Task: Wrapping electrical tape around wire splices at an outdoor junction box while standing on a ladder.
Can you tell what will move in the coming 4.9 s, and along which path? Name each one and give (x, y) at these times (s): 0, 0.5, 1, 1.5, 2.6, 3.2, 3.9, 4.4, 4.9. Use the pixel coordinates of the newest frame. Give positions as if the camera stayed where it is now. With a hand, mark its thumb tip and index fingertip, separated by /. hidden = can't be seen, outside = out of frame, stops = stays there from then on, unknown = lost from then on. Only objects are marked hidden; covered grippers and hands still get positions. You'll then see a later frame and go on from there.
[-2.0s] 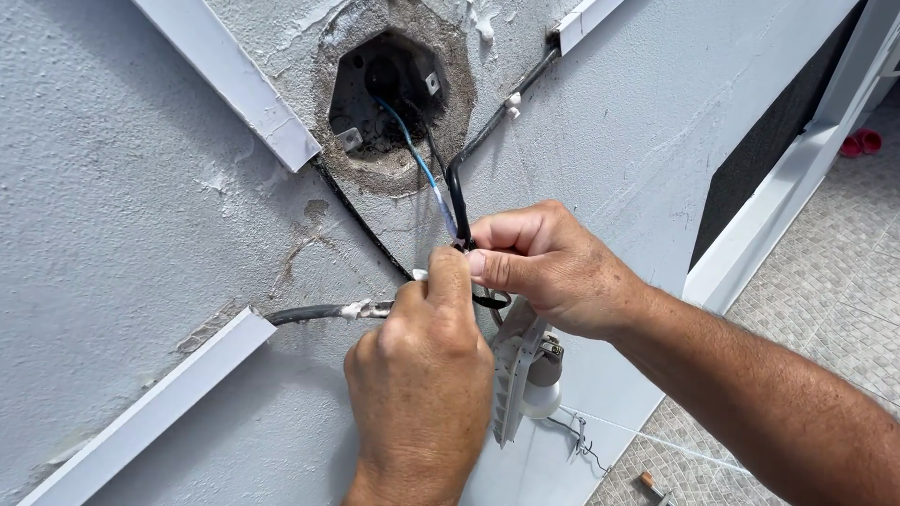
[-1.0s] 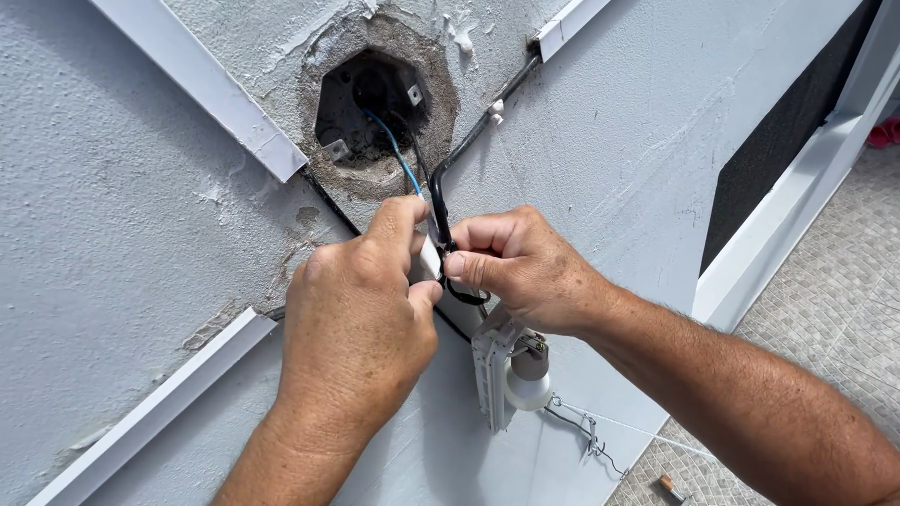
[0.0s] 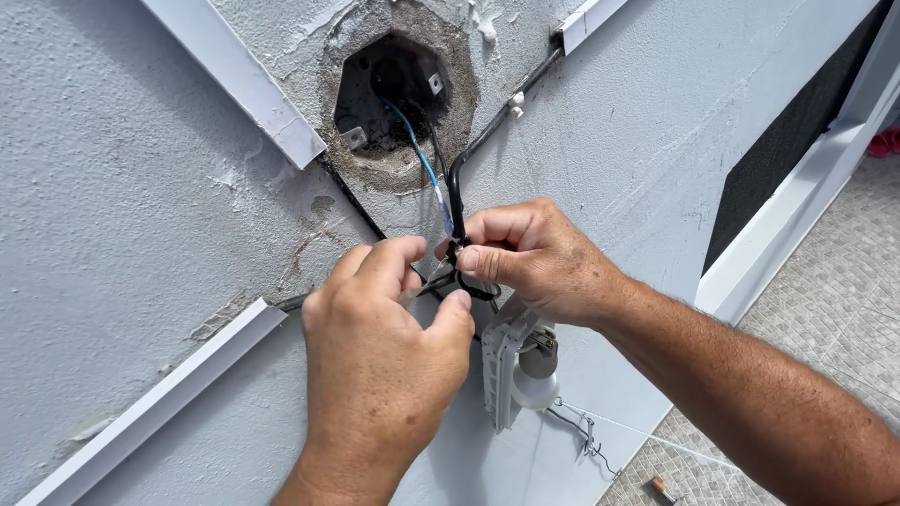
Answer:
strip of white electrical tape: (430, 285) (446, 255) (455, 263) (463, 272) (459, 248) (457, 250) (452, 249) stops
left hand: (444, 299)/(426, 254) (433, 268)/(432, 289) (469, 261)/(463, 287) (492, 267)/(473, 277) (458, 256)/(470, 233) (446, 252)/(468, 240) (445, 254)/(464, 238) (440, 258)/(448, 208) (442, 257)/(435, 202)
right hand: (459, 259)/(480, 274) (447, 260)/(469, 277) (482, 248)/(484, 264) (472, 262)/(474, 248) (472, 248)/(476, 245) (474, 241)/(475, 243) (460, 229)/(485, 236) (452, 254)/(449, 257) (456, 249)/(448, 246)

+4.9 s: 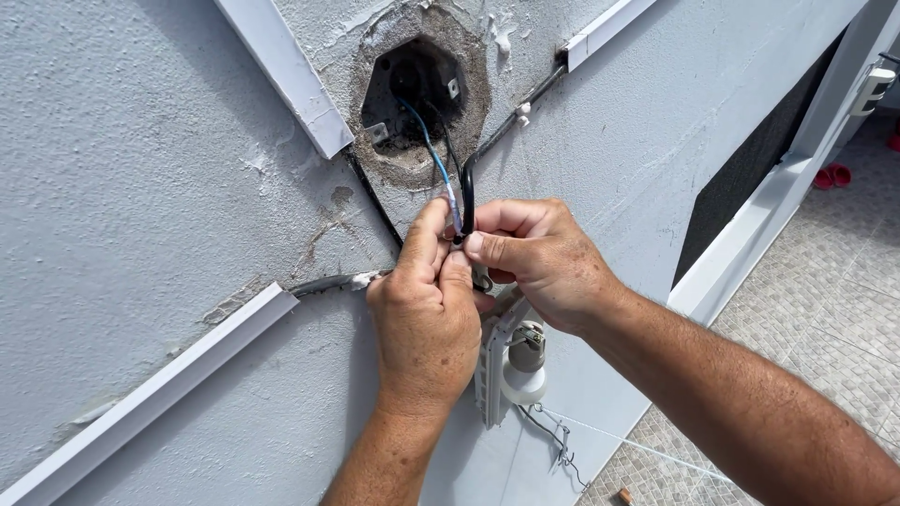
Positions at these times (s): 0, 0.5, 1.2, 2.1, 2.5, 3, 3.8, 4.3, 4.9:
strip of white electrical tape: (458, 246) (456, 251) (451, 253) (469, 248) (478, 246) (461, 249) (463, 242) (465, 244) hidden
left hand: (454, 252)/(449, 199) (429, 261)/(444, 211) (449, 261)/(430, 280) (481, 268)/(460, 285) (448, 281)/(468, 266) (466, 258)/(448, 211) (460, 248)/(463, 224) (453, 247)/(464, 212) (452, 249)/(453, 192)
right hand: (465, 246)/(457, 243) (475, 242)/(464, 246) (471, 245)/(500, 256) (466, 243)/(482, 261) (494, 250)/(471, 258) (474, 237)/(486, 245) (488, 218)/(493, 225) (473, 244)/(468, 240) (467, 244)/(476, 249)

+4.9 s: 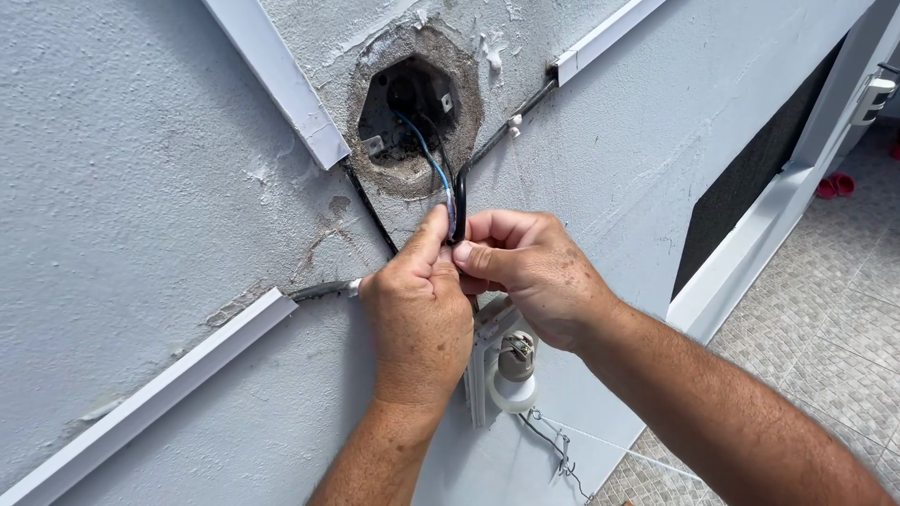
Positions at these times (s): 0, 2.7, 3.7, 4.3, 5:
right hand: (454, 254)/(462, 258) outside/(37, 425) unknown

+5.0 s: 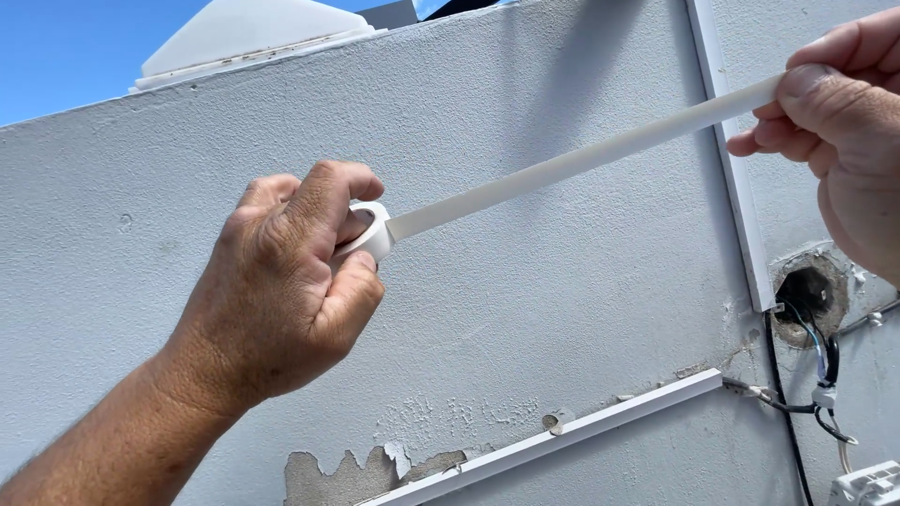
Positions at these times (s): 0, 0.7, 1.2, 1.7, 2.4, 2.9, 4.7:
roll of white electrical tape: (363, 233) hidden hidden hidden hidden outside hidden
strip of white electrical tape: (584, 157) (587, 272) (607, 356) (607, 441) (665, 449) outside outside
left hand: (355, 262)/(374, 203) (434, 257)/(429, 291) (485, 275)/(471, 287) (496, 354)/(455, 305) (512, 315)/(533, 384) (571, 497)/outside (693, 190)/(689, 192)
right hand: (793, 72)/(796, 64) (736, 287)/(727, 278) (703, 348)/(679, 329) (471, 362)/(487, 335) (508, 322)/(544, 371) (681, 451)/outside outside

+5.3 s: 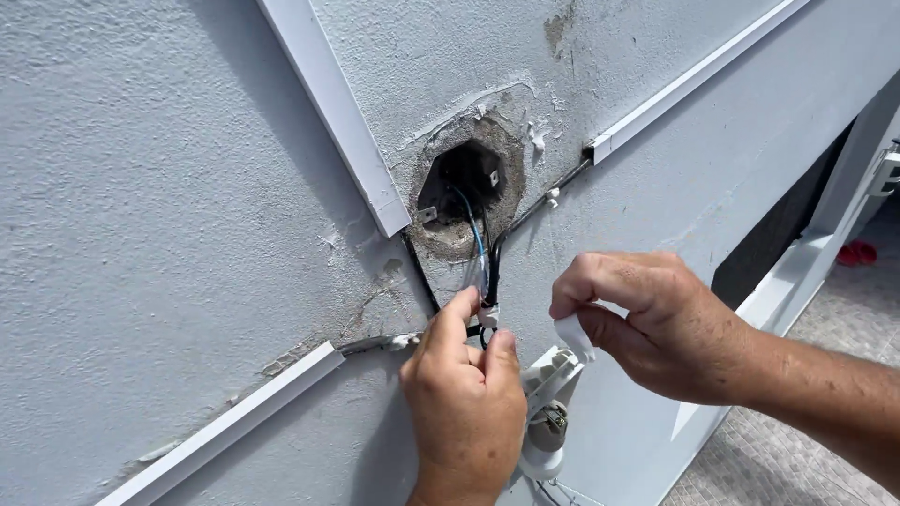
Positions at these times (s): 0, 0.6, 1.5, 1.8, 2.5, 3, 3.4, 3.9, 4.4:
strip of white electrical tape: (574, 335) (487, 312) (490, 302) (498, 301) (498, 304) (502, 305) (492, 302) (499, 305) (500, 308)
left hand: (503, 335)/(474, 290) (478, 351)/(472, 295) (482, 319)/(474, 290) (486, 310)/(487, 287) (486, 304)/(488, 272) (485, 305)/(496, 280) (477, 312)/(481, 301) (473, 321)/(471, 331) (490, 286)/(467, 325)
right hand: (565, 306)/(567, 319) (482, 321)/(523, 321) (496, 310)/(530, 316) (511, 305)/(530, 311) (514, 291)/(511, 302) (506, 260)/(541, 273) (515, 311)/(517, 320) (498, 314)/(538, 325) (497, 311)/(527, 322)

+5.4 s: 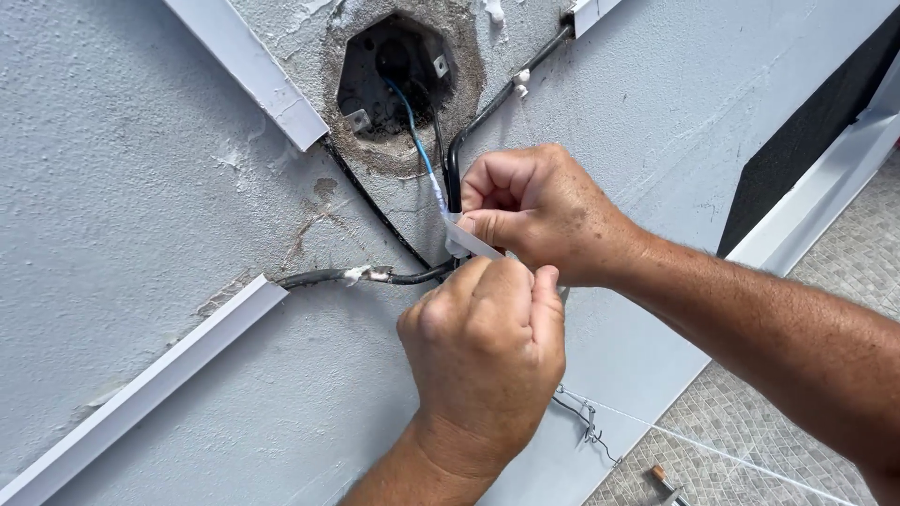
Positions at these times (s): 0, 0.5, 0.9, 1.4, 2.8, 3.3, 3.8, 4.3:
strip of white electrical tape: (471, 240) (465, 234) (460, 224) (459, 226) (452, 230) (455, 229) (441, 240) (456, 256)
left hand: (544, 271)/(515, 308) (568, 235)/(561, 300) (463, 242)/(433, 194) (437, 241)/(468, 241) (445, 277)/(416, 266) (447, 263)/(434, 246) (415, 257)/(423, 281) (471, 260)/(463, 293)
right hand: (456, 224)/(481, 224) (468, 253)/(490, 236) (477, 228)/(490, 226) (495, 213)/(487, 216) (454, 253)/(482, 248) (456, 247)/(488, 247) (458, 242)/(487, 238) (456, 240)/(478, 224)

